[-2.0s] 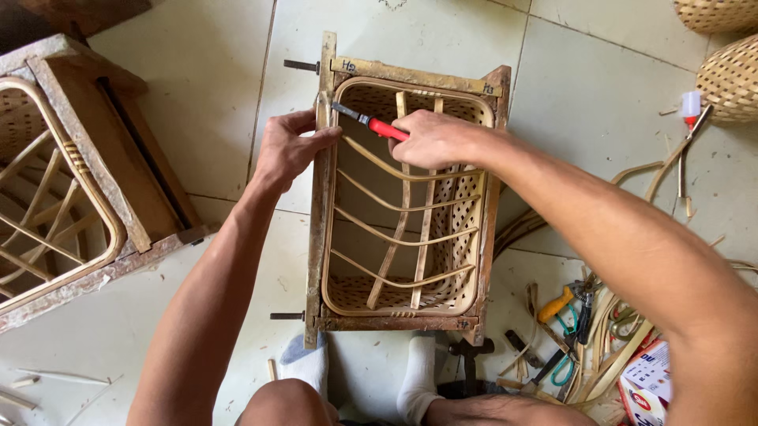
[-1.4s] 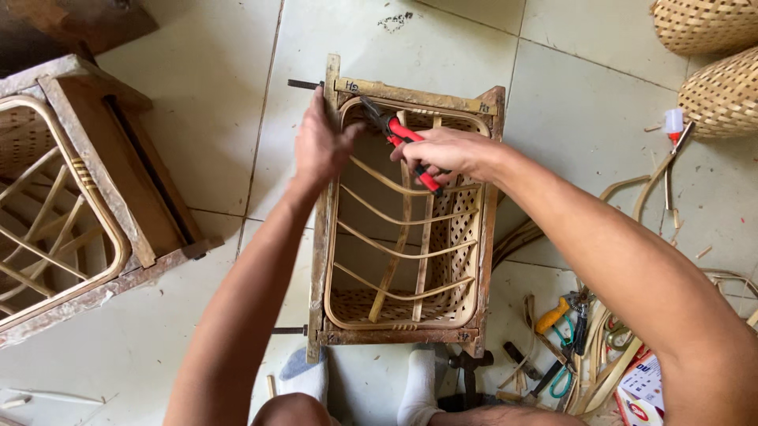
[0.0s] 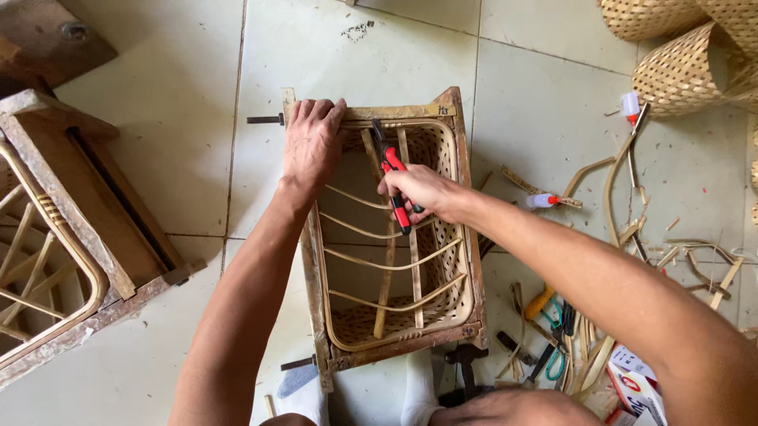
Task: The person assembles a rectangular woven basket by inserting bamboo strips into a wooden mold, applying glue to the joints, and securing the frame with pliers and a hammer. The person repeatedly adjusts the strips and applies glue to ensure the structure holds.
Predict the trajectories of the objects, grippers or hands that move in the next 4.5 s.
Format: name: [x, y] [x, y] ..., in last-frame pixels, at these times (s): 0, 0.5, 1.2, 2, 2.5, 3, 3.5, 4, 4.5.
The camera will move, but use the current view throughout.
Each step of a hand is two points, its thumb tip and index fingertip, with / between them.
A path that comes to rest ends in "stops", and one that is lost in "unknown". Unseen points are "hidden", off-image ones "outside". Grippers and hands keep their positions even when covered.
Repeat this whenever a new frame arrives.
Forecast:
wooden mold with woven basket: [385, 231] [384, 223] [380, 224] [378, 225] [360, 224] [395, 226] [373, 224] [367, 215] [372, 220]
red-handled pliers: [393, 172] [426, 171] [468, 178] stops
hammer: [467, 367] [467, 367] [467, 367] [467, 367] [467, 367] [467, 367] [467, 367] [476, 358] [396, 189]
long bamboo brace strip: [413, 237] [413, 237] [413, 237] [422, 230] [422, 262] [442, 215] stops
left hand: [342, 136]/[342, 104] [345, 128]/[348, 102] [333, 128]/[356, 115] [354, 126]/[365, 125] [361, 141]/[392, 112] [271, 155]/[268, 134] [294, 250]/[279, 227] [300, 283]/[277, 247] [302, 268]/[286, 244]
right hand: [389, 185]/[390, 196] [435, 194]/[423, 193] [395, 164]/[394, 160] [400, 136]/[407, 134] [382, 138]/[374, 138] [505, 188]/[511, 171] [466, 351]/[479, 340] [459, 355]/[466, 346] [387, 189]/[379, 188]

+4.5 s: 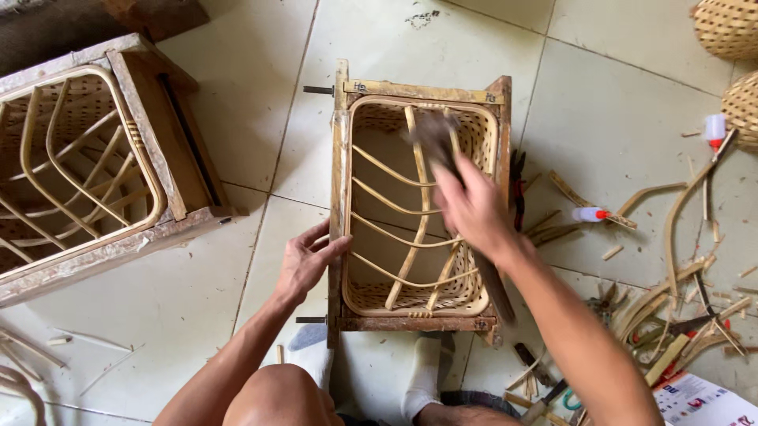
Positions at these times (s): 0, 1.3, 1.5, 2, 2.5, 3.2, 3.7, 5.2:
wooden mold with woven basket: [420, 207] [413, 206] [413, 205] [422, 201] [422, 201] [450, 214] [419, 234] [419, 234]
red-handled pliers: [518, 183] [518, 183] [518, 183] [518, 183] [518, 183] [518, 183] [518, 183] [591, 107]
hammer: [450, 172] [537, 156] [534, 261] [507, 368] stops
left hand: [346, 239]/[336, 216] [342, 341]/[382, 317] [346, 335]/[383, 313] [308, 257]/[317, 240] [364, 117]/[376, 68] [339, 184]/[310, 185] [280, 294]/[273, 292] [292, 232]/[293, 219]
right hand: [441, 176]/[433, 175] [531, 156]/[523, 157] [530, 266]/[523, 248] [496, 379]/[511, 370] [480, 362]/[507, 341] [557, 255]/[566, 250] [557, 256]/[561, 247] [592, 135]/[606, 130]

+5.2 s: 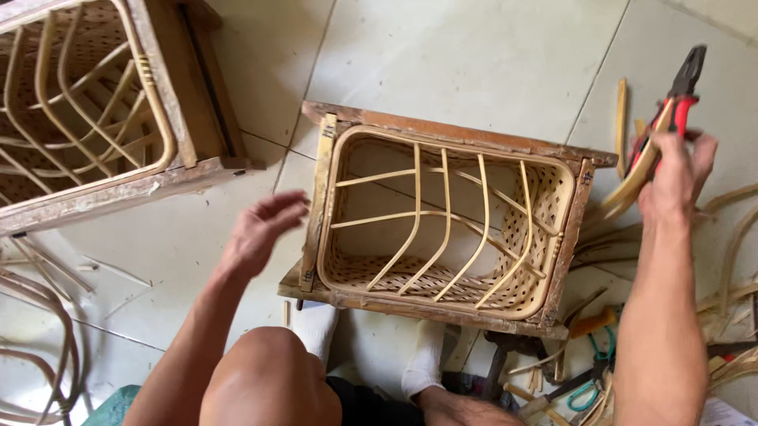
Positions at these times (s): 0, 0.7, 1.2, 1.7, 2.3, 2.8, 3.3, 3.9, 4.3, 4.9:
wooden mold with woven basket: [441, 220] [441, 220] [441, 220] [441, 220] [439, 233] [438, 226] [437, 217] [440, 235] [443, 233] [453, 237]
red-handled pliers: [673, 109] outside [495, 292] [418, 291] [371, 285] [369, 281] [375, 294] [396, 199] [397, 190] [435, 210]
left hand: [300, 206]/[304, 191] [279, 214]/[284, 203] [295, 218]/[298, 201] [314, 251]/[316, 228] [332, 282]/[323, 236] [328, 279]/[321, 234] [328, 288]/[319, 250] [350, 188]/[345, 160] [354, 187]/[343, 154] [399, 148]/[414, 116]
right hand: [663, 138]/[682, 134] outside [497, 302]/[490, 251] [427, 324]/[419, 319] [385, 307]/[400, 305] [385, 307]/[395, 303] [397, 321]/[409, 318] [396, 222]/[401, 223] [394, 210]/[403, 217] [428, 225]/[418, 222]

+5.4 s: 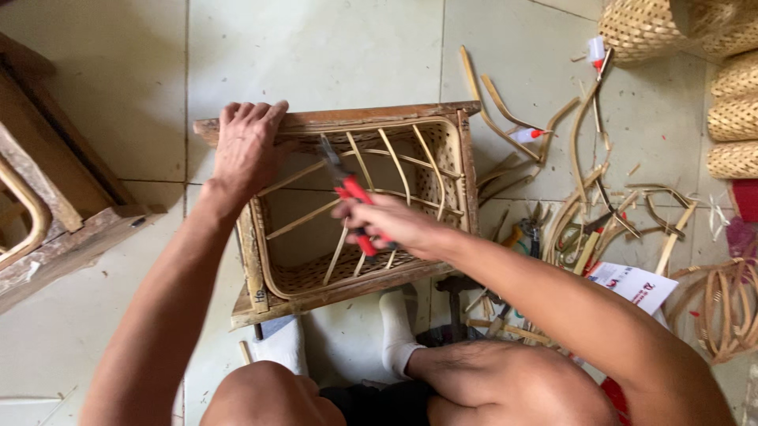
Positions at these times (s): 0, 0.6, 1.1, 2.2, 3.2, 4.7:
red-handled pliers: [353, 193] [419, 176] [466, 218] [497, 251] stops
hammer: [455, 301] [455, 301] [455, 301] [460, 304] [370, 319] [312, 138]
left hand: [295, 143]/[288, 110] [304, 146]/[297, 119] [286, 187]/[285, 149] [295, 329]/[331, 300] [244, 302]/[218, 277] [218, 80]/[216, 84]
right hand: [354, 217]/[342, 214] [417, 189]/[404, 196] [472, 222]/[451, 220] [457, 319]/[463, 312] [382, 332]/[368, 302] [324, 156]/[322, 158]

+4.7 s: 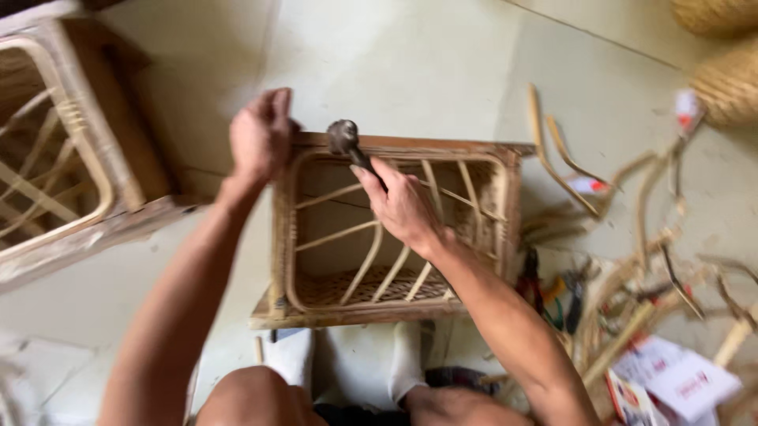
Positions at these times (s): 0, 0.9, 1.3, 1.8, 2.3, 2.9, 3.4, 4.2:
wooden mold with woven basket: [397, 231] [374, 249] [378, 254] [375, 241] [385, 249] [365, 242] [353, 254] [382, 243]
hammer: [358, 160] [525, 186] [499, 195] [526, 328] [525, 270] [473, 371] [470, 356] [470, 356]
small glue bottle with red nozzle: [587, 186] [587, 186] [587, 186] [587, 186] [587, 186] [587, 186] [576, 208] [381, 202]
left hand: [286, 98]/[284, 101] [349, 183]/[362, 165] [323, 352]/[343, 323] [315, 346]/[352, 329] [321, 352]/[353, 334] [311, 349]/[317, 317] [317, 340]/[318, 307] [289, 196]/[243, 166]
right hand: [366, 178]/[365, 179] [520, 197]/[504, 202] [499, 205]/[486, 210] [524, 334]/[511, 325] [522, 288]/[507, 277] [465, 382]/[475, 372] [565, 202]/[589, 202] [381, 220]/[386, 189]

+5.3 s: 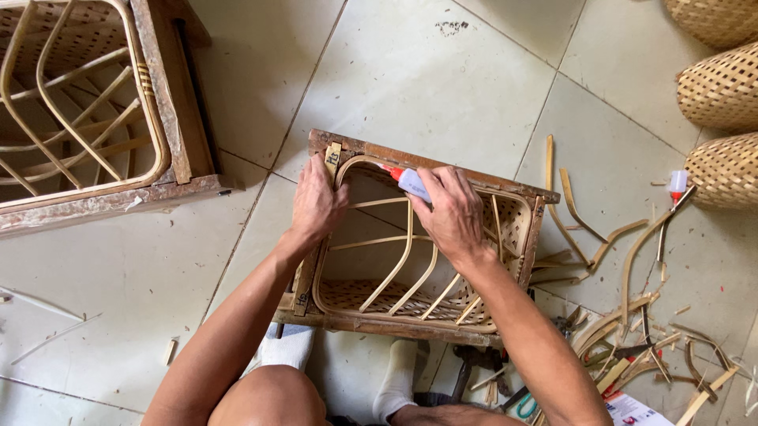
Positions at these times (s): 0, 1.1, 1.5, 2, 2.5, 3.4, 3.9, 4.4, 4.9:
wooden mold with woven basket: [415, 243] [416, 246] [412, 249] [405, 246] [402, 251] [392, 255] [385, 249] [381, 243] [379, 245]
small glue bottle with red nozzle: [411, 182] [448, 194] [470, 200] [504, 206] [491, 203] [549, 223] [557, 230] [546, 281] [537, 291]
left hand: [343, 185]/[324, 161] [342, 186]/[321, 162] [339, 187]/[318, 157] [330, 186]/[313, 164] [324, 186]/[311, 169] [321, 184]/[308, 165] [322, 180]/[307, 163] stops
right hand: [409, 199]/[420, 171] [450, 206]/[459, 187] [467, 214]/[479, 190] [494, 221]/[506, 199] [491, 217]/[500, 196] [537, 233]/[550, 215] [543, 241]/[560, 224] [533, 283]/[522, 285] [530, 293]/[515, 295]

